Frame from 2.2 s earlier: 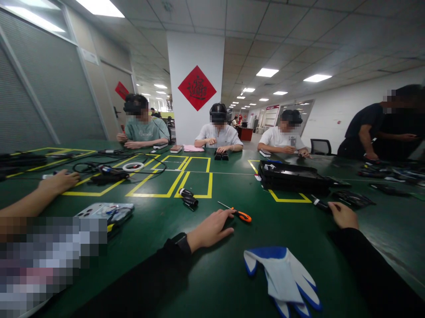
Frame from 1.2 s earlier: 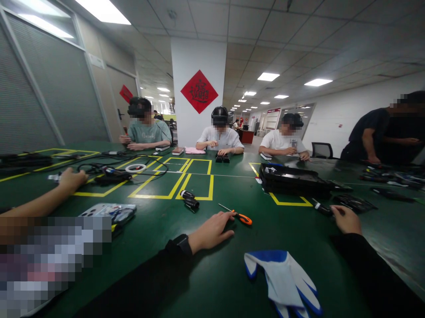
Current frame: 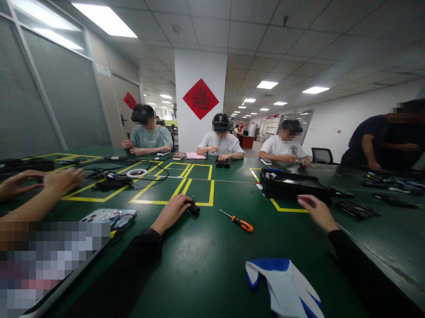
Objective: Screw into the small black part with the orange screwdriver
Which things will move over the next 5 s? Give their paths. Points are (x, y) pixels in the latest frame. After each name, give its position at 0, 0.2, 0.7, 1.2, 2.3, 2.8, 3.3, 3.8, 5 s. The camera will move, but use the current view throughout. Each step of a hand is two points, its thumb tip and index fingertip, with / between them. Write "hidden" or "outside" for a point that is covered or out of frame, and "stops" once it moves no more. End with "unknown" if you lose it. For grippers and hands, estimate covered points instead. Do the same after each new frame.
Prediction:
orange and black screwdriver: (240, 223) (240, 223) (240, 207) (240, 208) (233, 211) (231, 216) (231, 214) (232, 217) (230, 218)
small black plastic part: (193, 210) (198, 210) (225, 214) (226, 213) (222, 217) (209, 213) (208, 213) (209, 210) (208, 209)
left hand: (191, 204)/(193, 202) (197, 212)/(198, 206) (225, 220)/(225, 211) (226, 216)/(227, 211) (223, 207)/(225, 209) (212, 203)/(213, 203) (210, 201)/(214, 203) (215, 206)/(214, 207) (214, 209)/(215, 202)
right hand: (301, 202)/(300, 198) (249, 219)/(246, 213) (237, 210)/(239, 213) (231, 213)/(237, 214) (227, 221)/(231, 219) (232, 218)/(229, 218) (234, 216)/(231, 215) (233, 220)/(231, 218) (232, 223)/(231, 218)

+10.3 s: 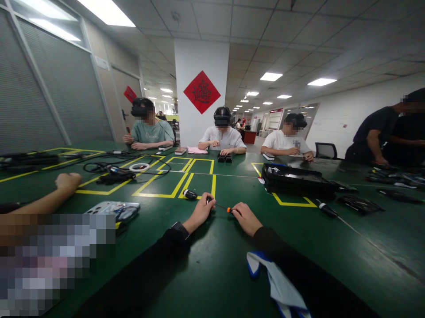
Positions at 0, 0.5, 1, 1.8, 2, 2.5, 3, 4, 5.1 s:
left hand: (215, 200)/(214, 200) (215, 199)/(215, 200) (216, 201)/(216, 201) (214, 208)/(215, 200) (213, 208)/(216, 200) (214, 207)/(215, 200) stops

